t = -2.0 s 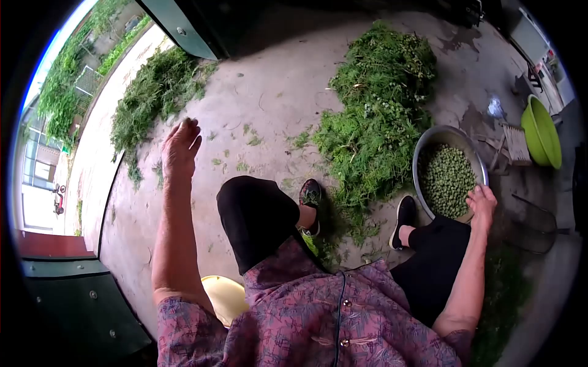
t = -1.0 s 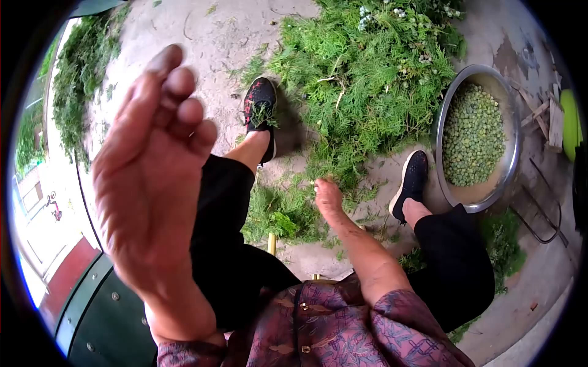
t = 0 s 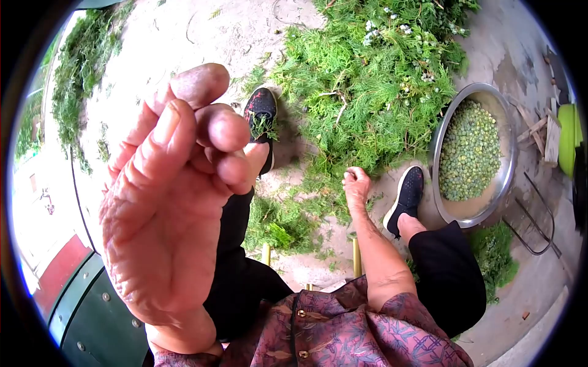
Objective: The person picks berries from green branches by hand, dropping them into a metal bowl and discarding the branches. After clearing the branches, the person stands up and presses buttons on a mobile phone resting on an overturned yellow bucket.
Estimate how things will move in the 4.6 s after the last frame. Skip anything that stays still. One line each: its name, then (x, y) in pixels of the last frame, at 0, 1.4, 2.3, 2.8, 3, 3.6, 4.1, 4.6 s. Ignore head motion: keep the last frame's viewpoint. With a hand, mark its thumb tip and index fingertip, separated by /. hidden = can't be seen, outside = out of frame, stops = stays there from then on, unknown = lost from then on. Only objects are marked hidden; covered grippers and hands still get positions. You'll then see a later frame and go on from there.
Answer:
left hand: (161, 110)/(210, 76) (145, 103)/(197, 77) (188, 82)/(245, 47) (234, 74)/(273, 60) (224, 80)/(269, 62) (236, 85)/(278, 72) (235, 86)/(271, 65) (237, 92)/(280, 68)
right hand: (345, 174)/(346, 170) (315, 148)/(320, 138) (457, 154)/(450, 153) (348, 169)/(345, 164) (353, 167)/(352, 163) (344, 175)/(346, 171) (333, 178)/(333, 172) (395, 176)/(397, 172)

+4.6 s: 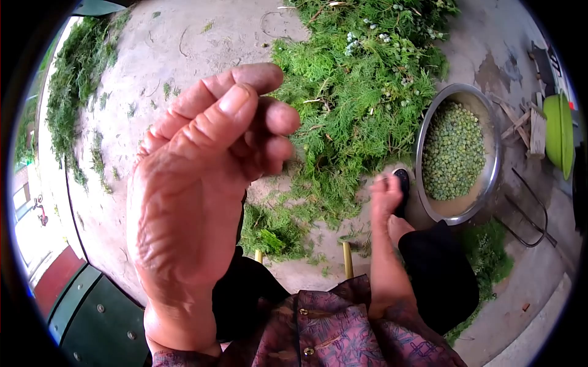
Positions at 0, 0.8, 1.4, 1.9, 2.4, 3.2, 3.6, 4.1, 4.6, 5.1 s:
dark green cypress branch: hidden hidden hidden hidden hidden hidden hidden (362, 102) (355, 106) (287, 169)
left hand: (234, 89)/(264, 74) (223, 101)/(252, 83) (293, 122)/(336, 90) (299, 107)/(325, 79) (302, 124)/(341, 95) (267, 86)/(287, 80) (247, 84)/(266, 80) (265, 72)/(292, 64) (214, 70)/(235, 51) (308, 165)/(331, 151)
right hand: (379, 177)/(381, 173) (338, 176)/(338, 171) (368, 173)/(369, 169) (316, 194)/(331, 181) (350, 205)/(354, 202) (271, 219)/(275, 204) (323, 135)/(342, 116) (381, 95)/(376, 101) (355, 160)/(351, 175) (480, 354)/(518, 334)

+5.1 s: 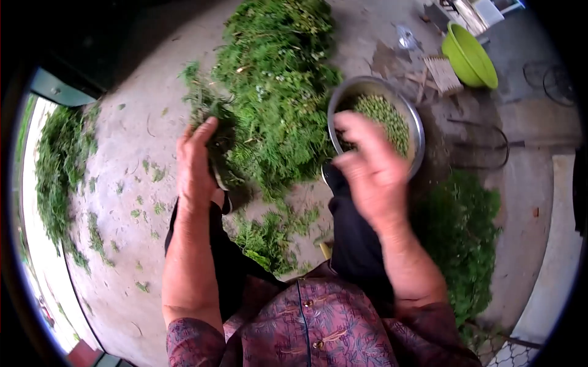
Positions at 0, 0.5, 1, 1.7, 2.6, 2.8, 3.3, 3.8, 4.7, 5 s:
dark green cypress branch: (210, 124) (234, 115) (290, 153) (309, 172) (279, 214) (293, 220) (300, 218) (290, 213) (293, 224) (275, 224)
left hand: (211, 116)/(223, 119) (229, 113)/(243, 114) (282, 148)/(292, 151) (302, 188)/(307, 183) (281, 235)/(294, 215) (294, 245)/(305, 222) (310, 255)/(306, 233) (280, 252)/(273, 231) (310, 246)/(310, 248) (279, 246)/(276, 233)
right hand: (337, 150)/(344, 119) (380, 248)/(369, 249) (434, 233)/(428, 229) (435, 226)/(431, 219) (450, 210)/(446, 197) (433, 212)/(426, 201) (307, 256)/(315, 234) (323, 223)/(319, 215) (311, 238)/(305, 225) (297, 255)/(287, 246)

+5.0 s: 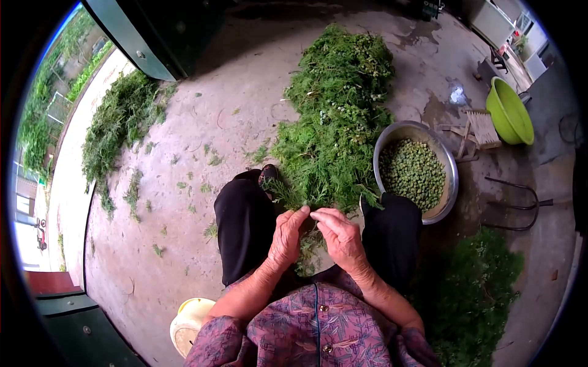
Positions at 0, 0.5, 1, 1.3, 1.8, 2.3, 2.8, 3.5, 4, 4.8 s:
dark green cypress branch: (311, 197) (321, 207) (308, 210) (301, 205) (303, 197) (323, 181) hidden hidden hidden hidden
yellow-green cypress sprig: hidden hidden hidden hidden hidden hidden hidden hidden (358, 137) (334, 100)
left hand: (308, 223)/(308, 211) (324, 228)/(321, 226) (278, 191)/(288, 200) (268, 188)/(271, 200) (255, 173)/(257, 180) (285, 162)/(293, 158) (298, 131)/(299, 128) (271, 97)/(274, 92) (278, 85)/(281, 88) (310, 95)/(307, 68)
right hand: (321, 222)/(315, 212) (320, 214)/(323, 214) (422, 190)/(402, 184) (337, 230)/(345, 206) (345, 216)/(345, 196) (337, 203)/(336, 195) (355, 225)/(362, 219) (320, 96)/(323, 93) (365, 136)/(360, 145) (357, 100)/(344, 99)

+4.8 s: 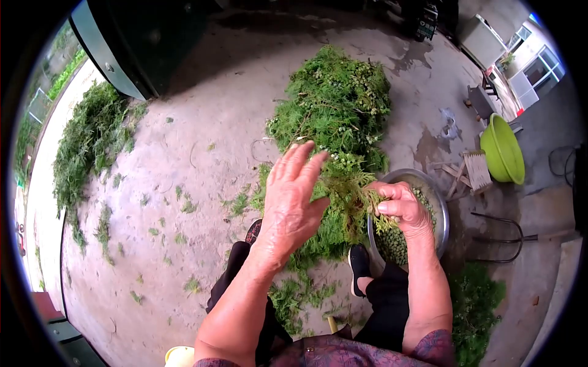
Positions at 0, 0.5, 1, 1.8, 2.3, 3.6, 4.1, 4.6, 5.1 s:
yellow-green cypress sprig: (351, 197) (368, 206) (369, 206) (373, 209) (376, 220) (371, 219) (365, 217) (351, 196) (354, 208)
left hand: (323, 197)/(323, 155) (362, 214)/(361, 217) (366, 212)/(359, 222) (372, 216)/(366, 224) (377, 222)/(365, 232) (371, 212)/(370, 215) (370, 211)/(369, 214) (322, 180)/(326, 187) (335, 184)/(337, 186)
right hand: (384, 207)/(362, 193) (402, 204)/(408, 196) (383, 206)/(378, 206) (388, 201)/(385, 200) (392, 209)/(378, 209) (391, 207)/(381, 195) (378, 214)/(370, 206) (438, 203)/(442, 193) (354, 225)/(352, 224)

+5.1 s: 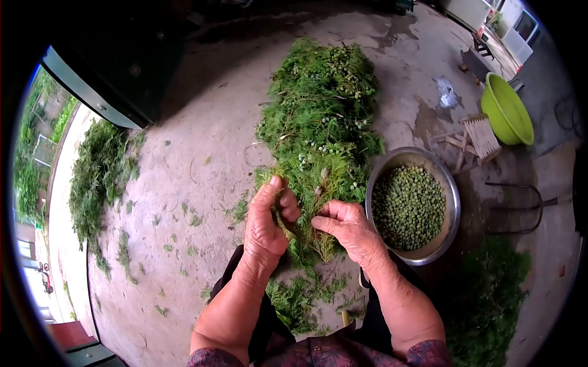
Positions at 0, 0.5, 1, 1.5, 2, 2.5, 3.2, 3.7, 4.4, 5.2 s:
yellow-green cypress sprig: (311, 202) (313, 194) (317, 197) (315, 200) (322, 205) (324, 199) (295, 199) (291, 184) hidden hidden
left hand: (281, 182)/(286, 183) (314, 203)/(313, 196) (323, 210)/(324, 210) (329, 212)/(325, 218) (328, 220)/(321, 228) (330, 215)/(324, 220) (286, 184)/(291, 194) (264, 179)/(265, 172) (291, 262)/(289, 265) (305, 274)/(300, 269)
right hand: (313, 219)/(314, 219) (343, 195)/(344, 185) (337, 200)/(336, 199) (331, 202)/(331, 186) (371, 179)/(368, 180) (336, 214)/(335, 198) (430, 187)/(434, 172) (336, 222)/(336, 219) (212, 146)/(212, 132) (291, 210)/(295, 208)

